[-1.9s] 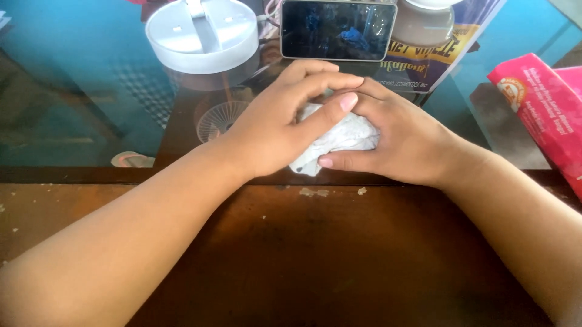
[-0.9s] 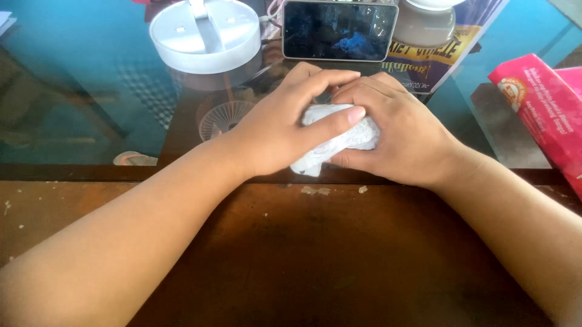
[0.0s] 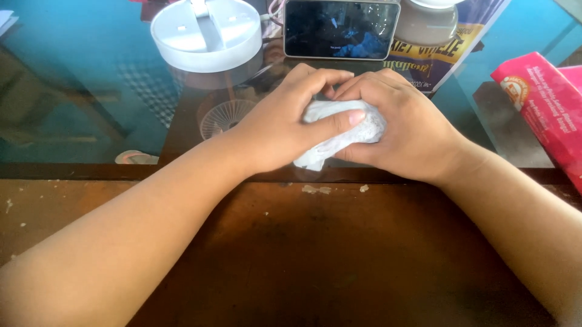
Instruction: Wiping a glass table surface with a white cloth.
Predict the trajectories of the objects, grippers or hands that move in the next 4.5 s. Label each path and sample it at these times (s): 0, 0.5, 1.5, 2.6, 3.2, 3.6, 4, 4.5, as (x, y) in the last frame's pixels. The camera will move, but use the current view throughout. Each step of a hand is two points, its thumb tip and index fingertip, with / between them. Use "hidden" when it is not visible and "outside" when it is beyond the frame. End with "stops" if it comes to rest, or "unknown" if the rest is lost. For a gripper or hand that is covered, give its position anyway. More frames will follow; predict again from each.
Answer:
white cloth with dark dots: (341, 134) (342, 129) (341, 129) (353, 125) (362, 105) (329, 142) (360, 108) (344, 116)
left hand: (355, 122)/(346, 79) (352, 104)/(338, 75) (352, 102)/(342, 86) (335, 79)/(331, 94) (332, 85)/(334, 89) (319, 66)/(335, 81) (324, 76)/(331, 82) (320, 61)/(339, 77)
right hand: (341, 153)/(342, 101) (339, 152)/(341, 100) (340, 152)/(341, 100) (352, 155)/(367, 114) (355, 131)/(367, 92) (334, 174)/(334, 127) (359, 130)/(369, 88) (347, 148)/(347, 99)

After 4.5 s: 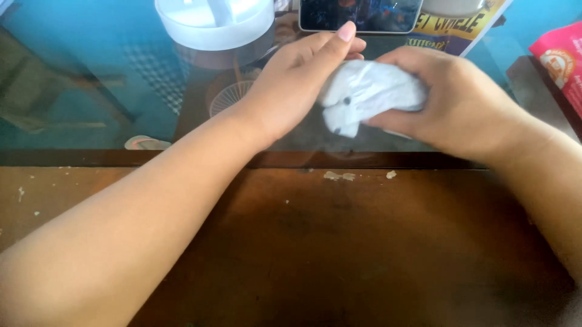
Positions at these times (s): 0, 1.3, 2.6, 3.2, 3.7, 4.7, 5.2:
white cloth with dark dots: (371, 94) (358, 104) (358, 103) (373, 108) (361, 121) (360, 111) (312, 186)
left hand: (350, 28)/(364, 51) (347, 28)/(368, 52) (334, 51)/(350, 35) (337, 46)/(350, 39) (334, 41)/(351, 48) (331, 31)/(350, 42) (340, 65)/(342, 43)
right hand: (374, 128)/(374, 75) (369, 140)/(362, 81) (367, 133)/(349, 79) (382, 138)/(369, 81) (380, 147)/(363, 87) (364, 147)/(345, 86) (355, 234)/(294, 170)

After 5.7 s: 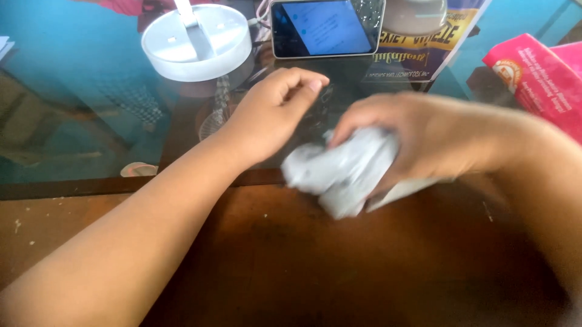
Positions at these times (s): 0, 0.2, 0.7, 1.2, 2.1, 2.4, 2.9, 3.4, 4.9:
white cloth with dark dots: (346, 170) (299, 170) (359, 100) (327, 122) (294, 173) (362, 101) (300, 174) (355, 103) (357, 102)
left hand: (316, 86)/(324, 83) (318, 93)/(326, 93) (300, 66)/(320, 76) (298, 62)/(322, 72) (271, 44)/(303, 54) (287, 51)/(315, 60) (302, 65)/(326, 73) (298, 63)/(322, 73) (292, 63)/(314, 65)
right hand: (367, 202)/(336, 142) (321, 208)/(285, 148) (348, 127)/(364, 79) (319, 146)/(315, 82) (321, 208)/(284, 137) (354, 129)/(362, 90) (321, 212)/(285, 135) (354, 129)/(361, 86) (350, 135)/(358, 91)

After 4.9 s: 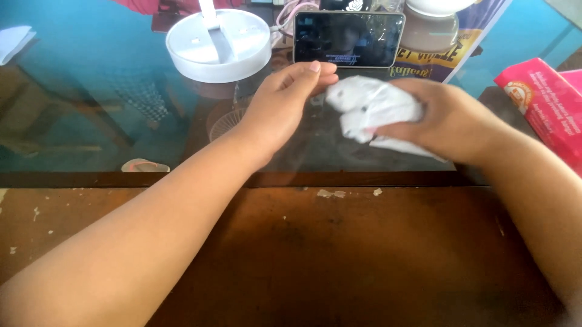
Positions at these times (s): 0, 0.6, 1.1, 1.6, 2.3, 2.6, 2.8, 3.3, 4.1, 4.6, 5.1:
white cloth with dark dots: (375, 109) (325, 167) (367, 115) (365, 115) (349, 150) (387, 114) (386, 117) (372, 125) (360, 140) (360, 158) (377, 122)
left hand: (316, 67)/(335, 71) (316, 66)/(335, 69) (316, 65)/(336, 72) (326, 73)/(340, 77) (328, 75)/(342, 81) (328, 76)/(342, 82) (327, 76)/(341, 82) (326, 75)/(341, 81) (324, 77)/(340, 84) (325, 77)/(340, 84) (327, 80)/(342, 87)
right hand: (368, 140)/(375, 98) (350, 195)/(321, 131) (375, 137)/(365, 89) (352, 129)/(346, 92) (347, 158)/(342, 145) (373, 110)/(376, 91) (378, 110)/(383, 96) (360, 131)/(359, 108) (350, 145)/(344, 126) (365, 155)/(349, 128) (371, 114)/(379, 106)

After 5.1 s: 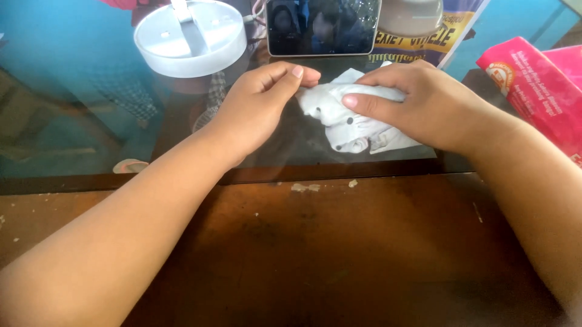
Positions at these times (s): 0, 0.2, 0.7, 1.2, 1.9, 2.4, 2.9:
white cloth with dark dots: (355, 113) (353, 113) (350, 120) (346, 124) (346, 124) (343, 130) (344, 130)
left hand: (299, 71)/(317, 78) (300, 71)/(318, 80) (344, 116)/(315, 98) (346, 129)/(308, 113) (341, 114)/(316, 109) (347, 133)/(313, 119) (348, 128)/(314, 124)
right hand: (346, 104)/(358, 96) (346, 107)/(362, 91) (340, 114)/(354, 84) (345, 117)/(357, 90) (341, 115)/(354, 100) (335, 126)/(337, 100) (340, 122)/(341, 101)

